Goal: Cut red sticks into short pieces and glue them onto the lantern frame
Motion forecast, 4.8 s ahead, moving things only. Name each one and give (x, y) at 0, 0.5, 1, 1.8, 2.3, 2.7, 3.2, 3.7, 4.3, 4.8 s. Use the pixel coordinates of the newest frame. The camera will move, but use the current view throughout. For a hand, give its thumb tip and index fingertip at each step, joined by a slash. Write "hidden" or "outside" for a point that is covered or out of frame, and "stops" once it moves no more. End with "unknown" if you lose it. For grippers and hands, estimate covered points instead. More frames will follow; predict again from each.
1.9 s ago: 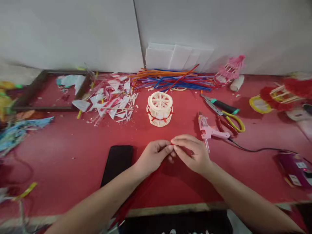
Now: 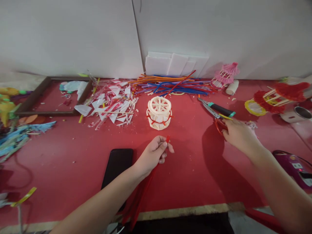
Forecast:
bundle of long red sticks: (145, 184) (149, 181) (153, 174) (145, 171) (141, 169) (140, 168) (138, 167) (137, 168) (137, 168) (139, 178)
scissors with yellow and red handles: (217, 117) (217, 121) (207, 131) (206, 135) (202, 152) (190, 149) (185, 145) (183, 144) (181, 145) (192, 159)
left hand: (170, 142)/(166, 144) (169, 143)/(166, 144) (166, 138)/(162, 141) (157, 133)/(153, 135) (155, 131)/(150, 133) (153, 130)/(150, 133) (152, 130)/(149, 133) (152, 130)/(149, 133) (152, 129)/(149, 132) (160, 137)/(157, 143)
right hand: (226, 129)/(222, 124) (220, 131)/(222, 127) (212, 142)/(213, 134) (212, 148)/(215, 145) (201, 162)/(214, 164) (189, 157)/(197, 160) (184, 153)/(193, 155) (181, 152)/(195, 155) (179, 155)/(194, 155) (188, 169)/(203, 171)

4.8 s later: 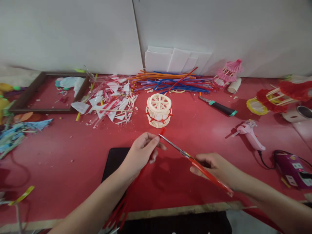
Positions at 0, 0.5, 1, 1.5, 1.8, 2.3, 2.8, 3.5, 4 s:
bundle of long red sticks: (137, 179) (149, 190) (148, 191) (148, 193) (138, 191) (140, 156) (148, 179) (159, 179) (161, 181)
scissors with yellow and red handles: (193, 160) (202, 171) (201, 168) (202, 169) (205, 164) (211, 134) (214, 133) stops
left hand: (160, 137)/(156, 142) (174, 149)/(170, 152) (173, 150)/(169, 153) (171, 149)/(170, 152) (165, 144)/(164, 146) (154, 123)/(152, 124) (164, 139)/(165, 139) (171, 142)/(172, 144) (178, 144)/(175, 148)
right hand: (188, 170)/(203, 171) (199, 177)/(211, 185) (195, 179)/(213, 181) (195, 178)/(213, 181) (205, 164)/(211, 179) (211, 141)/(215, 140) (179, 152)/(178, 140) (179, 150)/(180, 141) (177, 150)/(176, 141)

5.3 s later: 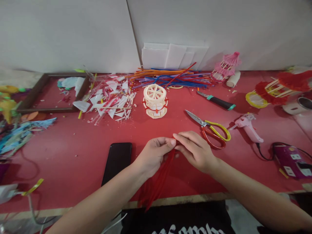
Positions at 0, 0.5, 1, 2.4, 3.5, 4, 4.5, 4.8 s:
scissors with yellow and red handles: (208, 126) (208, 126) (208, 126) (211, 150) (206, 152) (205, 155) (205, 154) (212, 136)
left hand: (178, 141)/(178, 147) (178, 139)/(174, 142) (179, 142)/(177, 147) (170, 139)/(167, 141) (176, 142)/(171, 143) (179, 144)/(173, 145) (175, 143)/(173, 144) (169, 139)/(168, 141)
right hand: (178, 147)/(172, 134) (177, 145)/(175, 132) (176, 148)/(172, 138) (213, 160)/(223, 152) (205, 163)/(216, 157) (203, 167)/(210, 160) (203, 161)/(211, 159) (208, 143)/(217, 141)

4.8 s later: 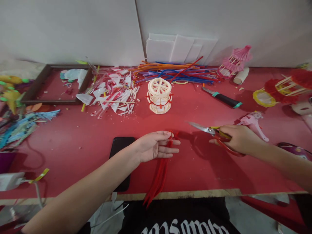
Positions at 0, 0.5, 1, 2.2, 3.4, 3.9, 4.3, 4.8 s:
bundle of long red sticks: (160, 170) (162, 172) (161, 171) (168, 157) (164, 157) stops
pink hot glue gun: (253, 123) (253, 123) (253, 123) (253, 123) hidden (247, 119) (245, 114) (242, 129)
scissors with yellow and red handles: (216, 133) (209, 123) stops
cream lantern frame with red trim: (159, 96) (159, 96) (159, 96) (159, 96) (159, 96) (154, 96) (148, 97) (134, 96)
left hand: (172, 135)/(171, 136) (181, 138)/(180, 140) (171, 137)/(172, 137) (168, 129)/(169, 124) (159, 111)/(134, 87) unknown
right hand: (211, 140)/(221, 139) (194, 140)/(185, 133) (182, 131)/(178, 132) (181, 127)/(174, 125) (228, 113)/(225, 109) (245, 123)/(250, 127) (242, 120)/(250, 114) (170, 145)/(175, 131)

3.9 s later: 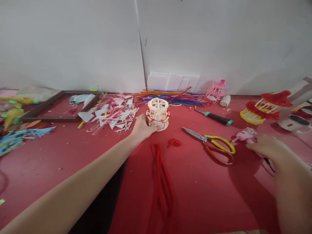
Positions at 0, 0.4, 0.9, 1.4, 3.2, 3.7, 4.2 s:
bundle of long red sticks: (162, 179) (162, 179) (162, 179) (159, 163) (187, 117) stops
pink hot glue gun: (247, 136) (243, 132) (240, 139) (240, 139) hidden (207, 164) (206, 163)
cream lantern frame with red trim: (152, 112) (147, 112) (134, 108) (130, 109) (145, 115) (158, 123) (161, 124)
right hand: (247, 141)/(253, 144) (242, 137)/(248, 131) (169, 163)/(174, 148) (178, 174)/(167, 173) unknown

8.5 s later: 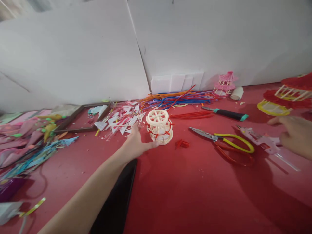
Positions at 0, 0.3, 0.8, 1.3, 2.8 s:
left hand: (159, 142)/(141, 120) (136, 174)/(125, 148) (137, 166)/(128, 143) unknown
right hand: (282, 134)/(270, 126) (254, 129)/(249, 128) (207, 145)/(200, 145) (181, 148)/(176, 148) (184, 146)/(176, 147)

